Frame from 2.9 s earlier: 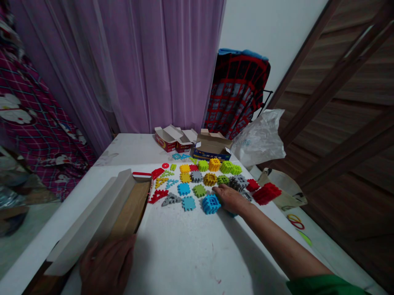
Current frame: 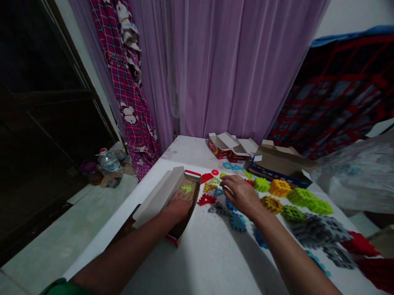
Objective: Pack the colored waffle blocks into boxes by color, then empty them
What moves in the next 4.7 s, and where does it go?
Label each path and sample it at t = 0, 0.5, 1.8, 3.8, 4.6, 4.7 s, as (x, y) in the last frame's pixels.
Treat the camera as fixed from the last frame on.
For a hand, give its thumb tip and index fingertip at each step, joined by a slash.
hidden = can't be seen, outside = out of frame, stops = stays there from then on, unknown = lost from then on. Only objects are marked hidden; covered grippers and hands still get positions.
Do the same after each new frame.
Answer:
left hand: (189, 207)/(195, 201) (187, 203)/(191, 196) (181, 201)/(186, 194) (182, 222)/(187, 211) (181, 226)/(188, 210) (181, 226)/(188, 210)
right hand: (225, 187)/(219, 186) (199, 204)/(186, 194) (189, 212)/(183, 206) unknown

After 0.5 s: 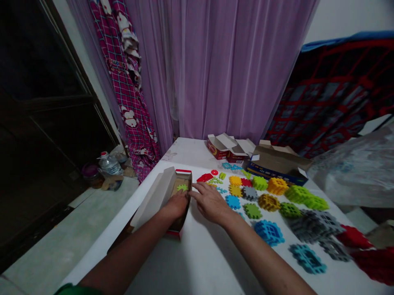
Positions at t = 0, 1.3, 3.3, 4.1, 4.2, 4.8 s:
stack of green window blocks: (290, 211) (290, 211) hidden hidden hidden (273, 178)
left hand: (187, 202)/(191, 195) (182, 200)/(187, 194) (183, 220)/(187, 210) (182, 225)/(188, 209) (182, 224)/(188, 208) (183, 220)/(185, 205)
right hand: (199, 203)/(187, 193) (190, 210)/(183, 204) unknown

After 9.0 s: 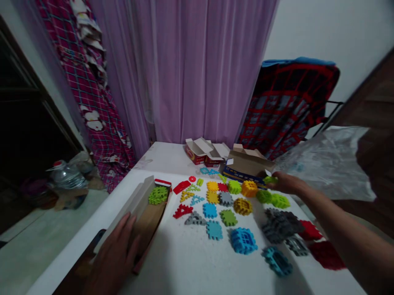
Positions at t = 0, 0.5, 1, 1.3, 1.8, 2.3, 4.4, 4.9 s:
stack of lime waffle blocks: (270, 180) (155, 199) (150, 212) stops
small stack of green waffle blocks: (228, 217) (228, 217) (228, 217) (228, 217) (225, 216) (224, 213) (141, 236) (141, 236)
left hand: (134, 236)/(135, 217) (131, 238)/(127, 215) (131, 239)/(126, 217) (133, 238)/(127, 215) (136, 237)/(132, 214) (131, 238)/(133, 216) unknown
right hand: (266, 184)/(269, 178) (154, 213)/(154, 192) (163, 205)/(162, 193) (214, 184)/(212, 185) (224, 223)/(228, 212) (225, 223)/(226, 213) (285, 206)/(274, 193) (283, 207)/(278, 199)

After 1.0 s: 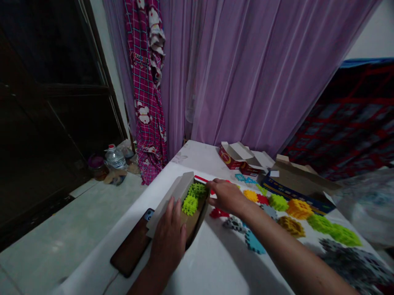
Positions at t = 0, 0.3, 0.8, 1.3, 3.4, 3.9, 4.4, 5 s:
small stack of green waffle blocks: (270, 232) (270, 232) (266, 231) (266, 227) (184, 223) stops
stack of lime waffle blocks: (345, 236) (345, 236) (345, 236) (345, 236) (345, 232) (341, 233) (340, 202) (188, 215)
right hand: (210, 200)/(207, 189) (264, 193)/(259, 194) (268, 238)/(273, 228) (270, 238)/(270, 228) (357, 244)/(337, 223) (352, 244)/(342, 233) (325, 211)/(316, 196) (194, 231)/(190, 208)

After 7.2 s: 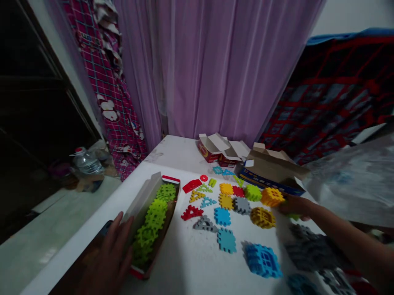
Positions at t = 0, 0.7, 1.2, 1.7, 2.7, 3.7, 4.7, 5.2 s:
long red cardboard box: (150, 221) (146, 224) (141, 226) (142, 227) (140, 226) (139, 228) hidden hidden
stack of lime window blocks: hidden (231, 192) (159, 201) (163, 191) stops

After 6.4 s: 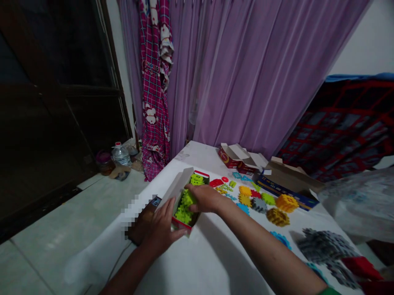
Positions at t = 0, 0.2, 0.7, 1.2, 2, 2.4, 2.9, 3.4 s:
long red cardboard box: (186, 199) (187, 199) (187, 199) (187, 199) (186, 199) (188, 190) stops
stack of solid lime waffle blocks: (188, 199) (183, 206) (188, 208) (184, 213) (185, 214) (185, 214) hidden hidden
left hand: (180, 227)/(174, 198) (181, 229)/(176, 199) (181, 226)/(175, 199) (181, 227)/(176, 200) (178, 225)/(176, 200) (192, 205)/(194, 192) (266, 198)/(261, 189) (266, 202)/(264, 192)
right hand: (192, 210)/(186, 188) (186, 220)/(181, 195) (194, 208)/(187, 208) (189, 214)/(180, 214) (211, 200)/(208, 204) (286, 189)/(277, 188) (384, 236)/(364, 231) outside

